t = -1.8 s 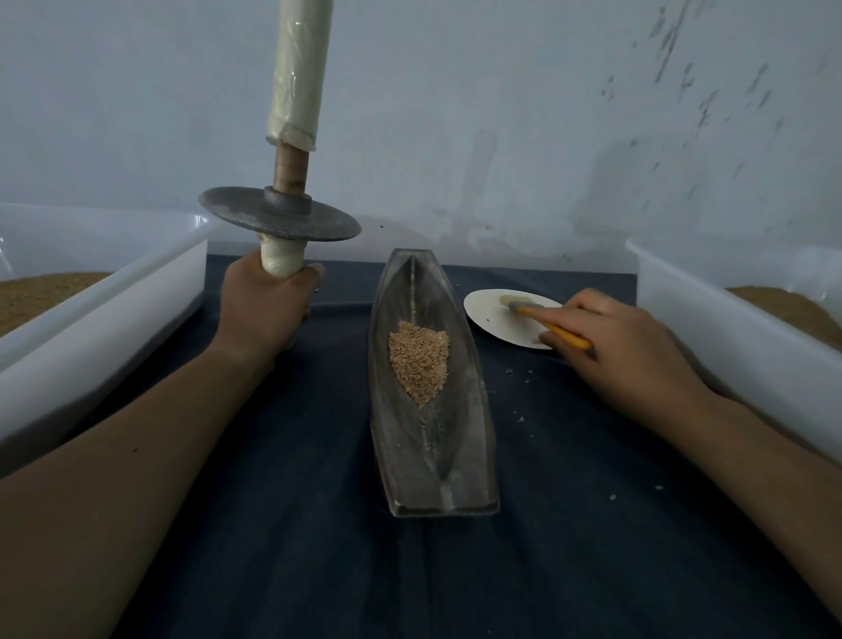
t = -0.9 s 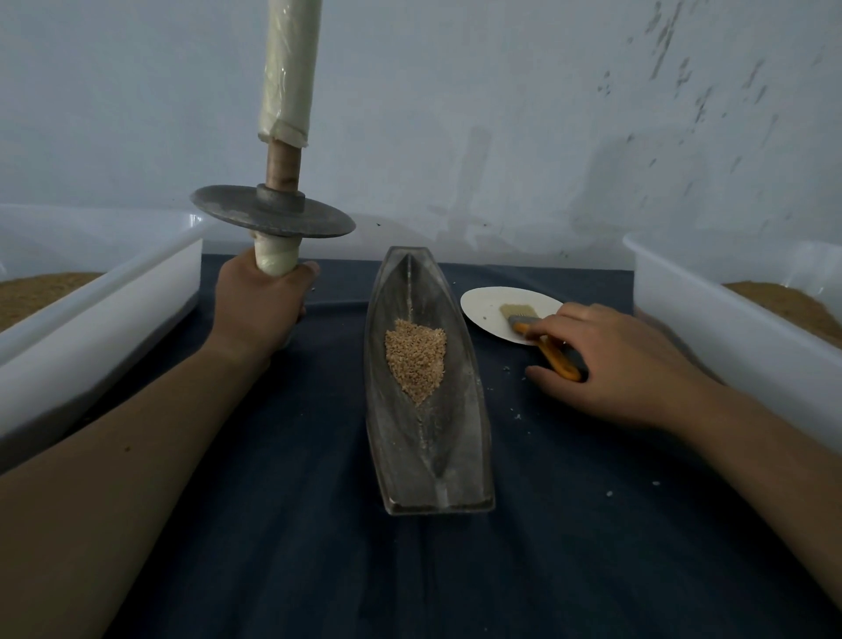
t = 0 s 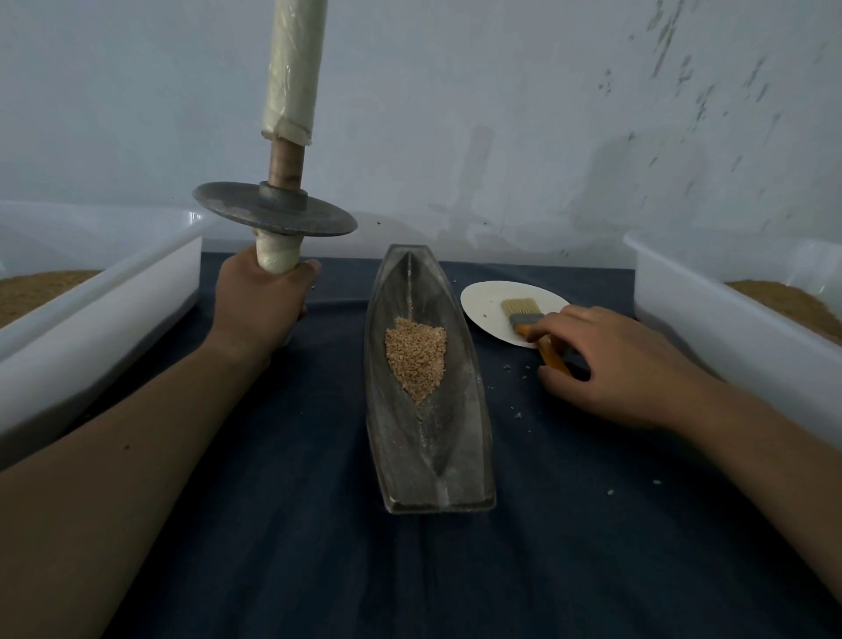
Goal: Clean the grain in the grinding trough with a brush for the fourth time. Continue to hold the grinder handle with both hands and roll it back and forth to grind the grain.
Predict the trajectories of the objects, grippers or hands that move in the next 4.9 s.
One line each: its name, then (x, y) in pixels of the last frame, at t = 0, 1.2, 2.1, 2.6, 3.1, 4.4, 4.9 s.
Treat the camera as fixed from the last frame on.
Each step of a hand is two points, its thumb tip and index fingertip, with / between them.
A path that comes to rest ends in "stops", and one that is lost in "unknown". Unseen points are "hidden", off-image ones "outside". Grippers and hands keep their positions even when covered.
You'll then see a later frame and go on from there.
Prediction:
metal grinding wheel with wrapped wooden handles: (275, 209) (340, 187) (423, 316) (416, 277) (418, 342) (426, 291) (426, 316)
small brush with orange handle: (542, 341) (555, 352) stops
left hand: (310, 260)/(300, 276) (337, 268)/(321, 263) (341, 347)/(341, 334) (364, 298)/(364, 289) (327, 375)/(318, 360) (357, 287)/(358, 281) (341, 310)/(326, 309)
right hand: (542, 369)/(522, 338) (571, 287)/(579, 240) (496, 343)/(502, 335) (474, 291)/(482, 288) (511, 345)/(520, 340) (472, 317)/(487, 309) (492, 329)/(500, 323)

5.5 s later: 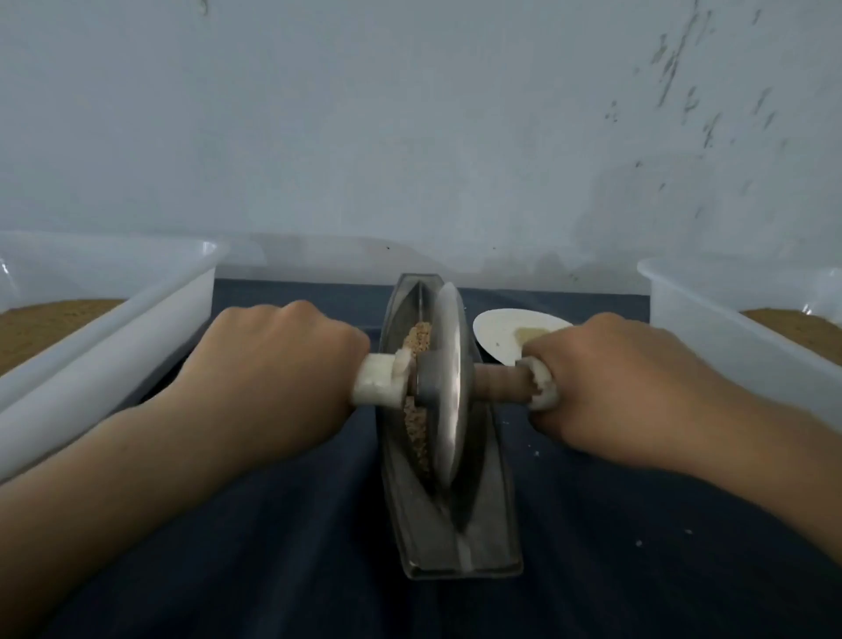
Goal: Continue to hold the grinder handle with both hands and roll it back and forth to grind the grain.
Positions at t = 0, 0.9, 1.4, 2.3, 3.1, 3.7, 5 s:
metal grinding wheel with wrapped wooden handles: (447, 382) (431, 318) (458, 379) (429, 330) (427, 317) (426, 333) (438, 367)
left hand: (332, 383)/(317, 372) (357, 317)/(348, 316) (322, 374)/(343, 356) (355, 327)/(354, 326) (350, 319)/(343, 322) (344, 331)/(340, 332) (346, 365)/(322, 362)
right hand: (545, 400)/(561, 381) (499, 318)/(515, 329) (534, 412)/(539, 394) (487, 324)/(498, 325) (486, 309)/(488, 309) (496, 329)/(501, 328) (524, 387)/(551, 372)

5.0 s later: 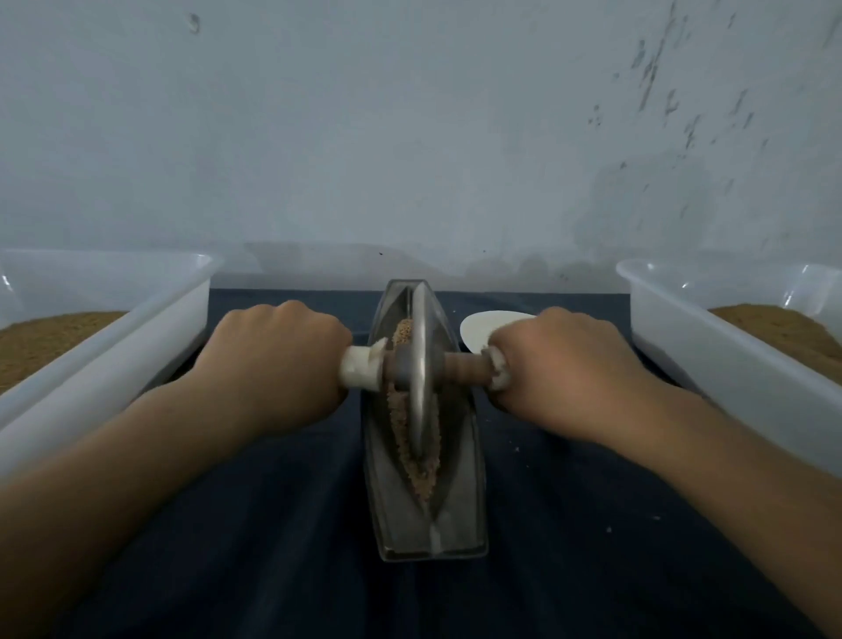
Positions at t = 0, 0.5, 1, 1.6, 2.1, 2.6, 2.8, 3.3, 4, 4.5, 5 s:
metal grinding wheel with wrapped wooden handles: (422, 369) (429, 389) (421, 340) (415, 317) (417, 355) (427, 337) (425, 340) (423, 344) (429, 374) (421, 333) (420, 368)
left hand: (336, 370)/(312, 367) (313, 400)/(299, 386) (343, 333)/(338, 332) (342, 320)/(339, 320) (333, 353)/(328, 356) (349, 337)/(344, 327) (352, 364)/(353, 329) (330, 368)/(323, 352) (325, 409)/(313, 401) (350, 336)/(345, 336) (335, 411)/(323, 398)
right hand: (505, 386)/(528, 371) (532, 405)/(546, 385) (486, 348)/(488, 343) (470, 317)/(470, 317) (482, 346)/(473, 347) (479, 365)/(467, 340) (489, 373)/(489, 348) (482, 373)/(493, 363) (490, 437)/(510, 417) (470, 346)/(469, 337) (497, 409)/(505, 393)

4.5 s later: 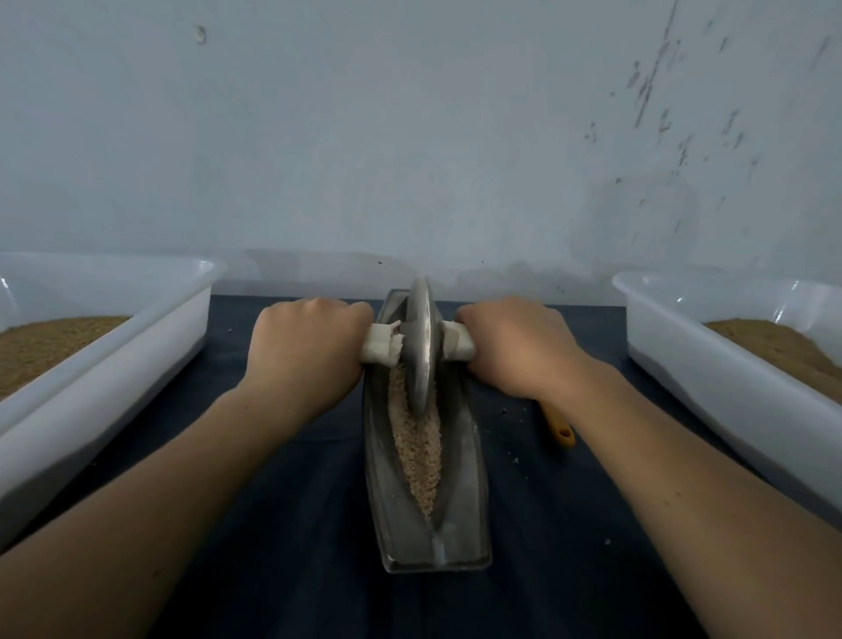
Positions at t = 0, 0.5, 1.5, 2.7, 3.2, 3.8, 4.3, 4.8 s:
metal grinding wheel with wrapped wooden handles: (421, 343) (420, 378) (423, 401) (417, 360) (448, 400) (429, 391) (410, 331) (424, 337)
left hand: (351, 345)/(346, 344) (335, 419)/(323, 406) (321, 416)/(305, 406) (338, 373)/(336, 362) (315, 404)/(307, 384) (326, 403)/(310, 394) (343, 341)/(342, 341) (345, 334)/(343, 331)
right hand: (469, 356)/(469, 347) (496, 419)/(505, 404) (534, 412)/(529, 397) (491, 359)/(492, 351) (520, 416)/(537, 399) (512, 400)/(525, 382) (462, 327)/(468, 321) (466, 336)/(483, 334)

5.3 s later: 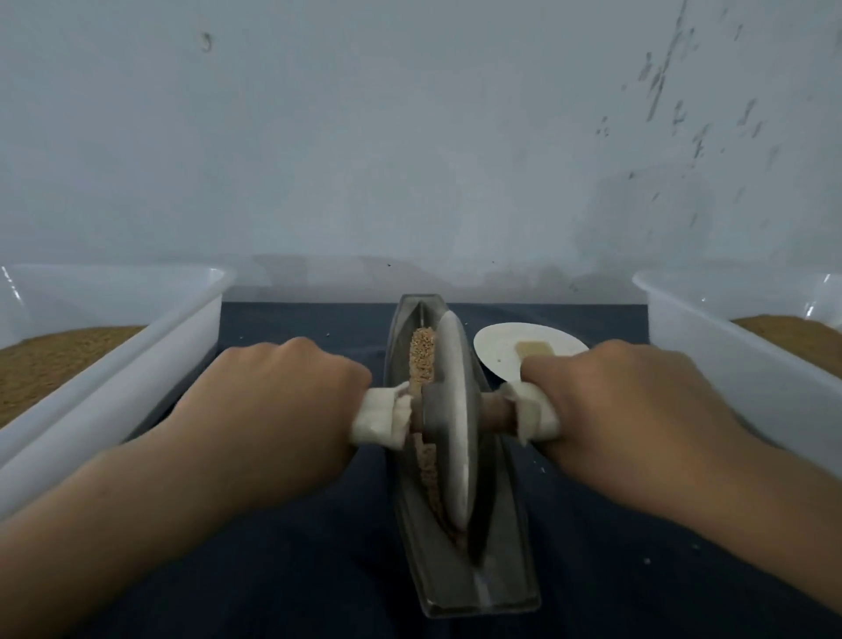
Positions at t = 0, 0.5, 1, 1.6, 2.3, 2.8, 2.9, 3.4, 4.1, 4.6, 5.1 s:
metal grinding wheel with wrapped wooden handles: (455, 415) (447, 401) (430, 336) (430, 333) (428, 334) (440, 366) (426, 327) (454, 395) (432, 364) (465, 416) (444, 364)
left hand: (333, 431)/(321, 409) (337, 417)/(326, 400) (356, 339)/(355, 337) (353, 330)/(353, 329) (356, 333)/(356, 330) (341, 373)/(339, 365) (352, 328)/(354, 323) (327, 408)/(333, 392) (354, 362)/(354, 358) (327, 415)/(329, 397) (364, 362)/(358, 354)
right hand: (560, 430)/(574, 400) (545, 409)/(557, 394) (498, 329)/(506, 326) (486, 333)/(502, 329) (489, 340)/(502, 342) (516, 367)/(529, 367) (499, 324)/(498, 323) (530, 399)/(552, 391) (522, 366)/(521, 352) (554, 428)/(573, 409) (518, 380)/(529, 368)

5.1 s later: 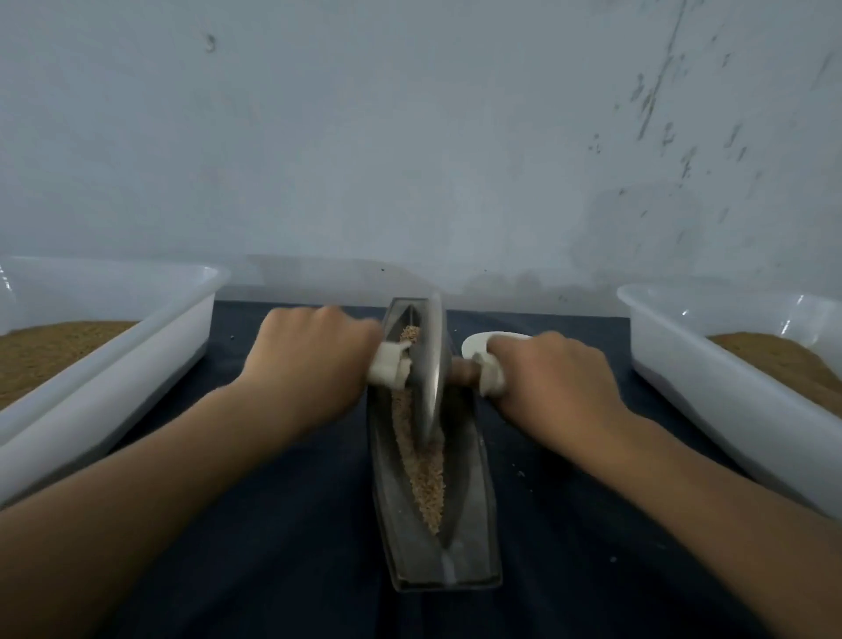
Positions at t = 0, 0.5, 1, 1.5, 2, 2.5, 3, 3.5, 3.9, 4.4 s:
metal grinding wheel with wrapped wooden handles: (430, 369) (417, 336) (431, 385) (441, 415) (420, 367) (416, 326) (430, 368) (443, 418) (424, 325) (415, 337)
left hand: (352, 364)/(347, 356) (353, 339)/(346, 337) (329, 388)/(329, 372) (320, 419)/(322, 397) (347, 368)/(342, 360) (357, 324)/(353, 317) (344, 357)/(346, 351) (319, 433)/(315, 406) (356, 317)/(357, 313) (349, 340)/(344, 336)
right hand: (502, 387)/(513, 376) (489, 331)/(488, 330) (509, 389)/(512, 377) (537, 440)/(547, 408) (499, 381)/(501, 369) (484, 317)/(477, 316) (488, 365)/(498, 364) (527, 431)/(540, 406) (483, 328)/(479, 332) (486, 336)/(485, 337)

